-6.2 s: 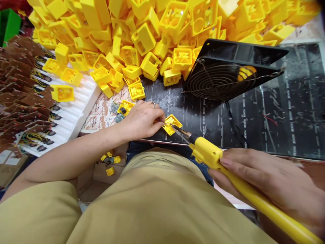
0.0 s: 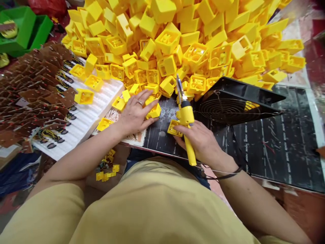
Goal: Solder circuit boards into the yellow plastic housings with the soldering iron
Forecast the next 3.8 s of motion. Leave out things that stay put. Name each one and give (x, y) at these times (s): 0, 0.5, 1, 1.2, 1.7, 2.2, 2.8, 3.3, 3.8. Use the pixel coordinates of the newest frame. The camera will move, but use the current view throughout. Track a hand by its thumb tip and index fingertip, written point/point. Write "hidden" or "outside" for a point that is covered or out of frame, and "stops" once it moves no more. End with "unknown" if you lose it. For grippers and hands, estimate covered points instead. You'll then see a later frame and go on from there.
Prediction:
yellow soldering iron: (186, 116) (208, 129) (208, 130) (190, 130) (202, 129) (197, 129) (174, 125) (178, 126) (190, 123)
yellow plastic housing: (174, 128) (189, 142) (190, 143) hidden hidden hidden hidden hidden hidden
yellow plastic housing: (154, 110) (169, 136) (174, 142) (174, 142) (186, 139) (183, 142) hidden hidden (184, 142)
yellow plastic housing: hidden (154, 112) (156, 116) (157, 118) (164, 140) (167, 140) (167, 139) (169, 139) (167, 142)
yellow plastic housing: hidden (137, 119) (137, 119) (137, 119) (137, 119) (136, 121) (146, 135) (155, 138) (155, 138)
left hand: (156, 121)/(157, 104) (168, 147)/(172, 124) (170, 135)/(171, 116) (156, 127)/(161, 114) (158, 139)/(166, 138) (143, 132)/(145, 118) (148, 141)/(153, 124) (105, 134)/(116, 125) (124, 97)/(115, 74)
right hand: (178, 134)/(177, 129) (190, 150)/(191, 139) (186, 152)/(190, 140) (177, 152)/(178, 141) (187, 147)/(187, 139) (179, 151)/(179, 140) (170, 146)/(166, 137) (171, 146)/(168, 136) (176, 144)/(175, 132)

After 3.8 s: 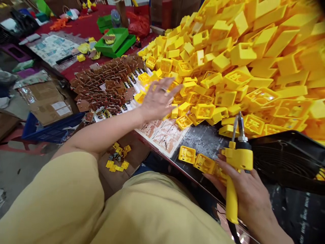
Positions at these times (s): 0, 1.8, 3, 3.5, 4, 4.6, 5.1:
yellow soldering iron: (238, 159) hidden (243, 158) hidden hidden (242, 155) (207, 141)
yellow plastic housing: (187, 155) (187, 155) (187, 155) (187, 155) (187, 155) (181, 152) (176, 150)
bunch of brown circuit boards: hidden (126, 96) (154, 103) (153, 95) stops
small wired circuit board: hidden hidden hidden (127, 87) (169, 153) (200, 161) (170, 142)
left hand: (176, 108)/(177, 88) (128, 103)/(126, 92) (164, 85)/(159, 69) (128, 92)/(127, 89) (192, 144)/(191, 141) (212, 150)/(214, 153) (181, 145)/(181, 146)

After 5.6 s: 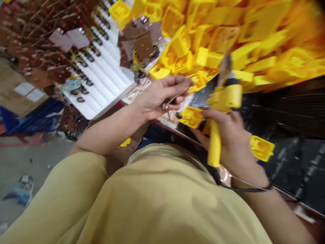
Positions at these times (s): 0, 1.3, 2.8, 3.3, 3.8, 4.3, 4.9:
yellow soldering iron: (225, 98) (281, 140) (244, 142) (256, 141) (267, 140) (257, 139) (261, 143)
yellow plastic housing: (191, 117) (200, 114) stops
small wired circuit board: (169, 102) (183, 106) (184, 107) (184, 107) hidden hidden hidden
left hand: (192, 85)/(187, 89) (184, 114)/(185, 115) (182, 113)/(182, 115) (184, 112)/(182, 114) (183, 105)/(183, 108) (186, 106)/(185, 108) (188, 107)/(185, 108)
right hand: (193, 127)/(199, 114) (269, 151)/(321, 133) (250, 157)/(257, 161) (263, 153)/(275, 154) (269, 149)/(303, 128) (259, 151)/(281, 138) (262, 155)/(268, 160)

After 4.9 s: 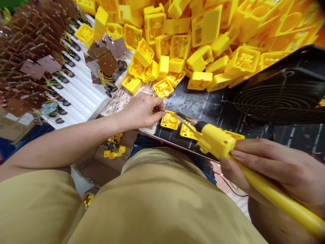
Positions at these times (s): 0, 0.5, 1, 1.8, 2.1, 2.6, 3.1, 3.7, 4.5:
yellow soldering iron: (216, 142) (230, 142) (257, 121) (205, 110) (203, 111) (216, 105) (226, 93) (210, 94) (248, 80)
yellow plastic housing: (189, 130) (189, 130) (189, 130) (175, 128) (174, 127) stops
yellow plastic housing: (170, 120) (170, 120) (137, 139) (127, 135) (127, 135) (127, 135) (127, 135) hidden hidden
green and brown wired circuit board: hidden hidden hidden (129, 70) (143, 80) (159, 97) (160, 115) (150, 106) (137, 94)
brown wired circuit board: hidden hidden hidden hidden hidden hidden (175, 126) (167, 118) (203, 97)
left hand: (161, 113)/(161, 114) (161, 112)/(162, 110) (138, 150)/(146, 134) (106, 30)/(117, 34) (131, 86)/(131, 86) (158, 99)/(158, 100) (169, 110)/(167, 107) (173, 130)/(175, 109) (128, 76)/(156, 93)
right hand: (216, 154)/(222, 158) (225, 160)/(253, 141) (223, 135)/(221, 125) (182, 135)/(181, 120) (181, 133)/(182, 121) (176, 137)/(186, 119) (182, 129)/(202, 114) (169, 135)/(186, 114) (201, 111)/(206, 94)

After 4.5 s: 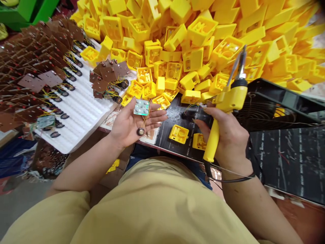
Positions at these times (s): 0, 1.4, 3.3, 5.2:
yellow soldering iron: (230, 100) (224, 121) hidden (222, 153)
green and brown wired circuit board: (142, 108) (180, 142) (167, 129) (165, 127)
brown wired circuit board: (196, 110) hidden (203, 104) (203, 104)
left hand: (135, 92)/(159, 107) (189, 172)/(195, 136) (169, 132)/(170, 134) (172, 126)/(170, 127)
right hand: (196, 122)/(201, 109) (182, 148)/(203, 137) unknown

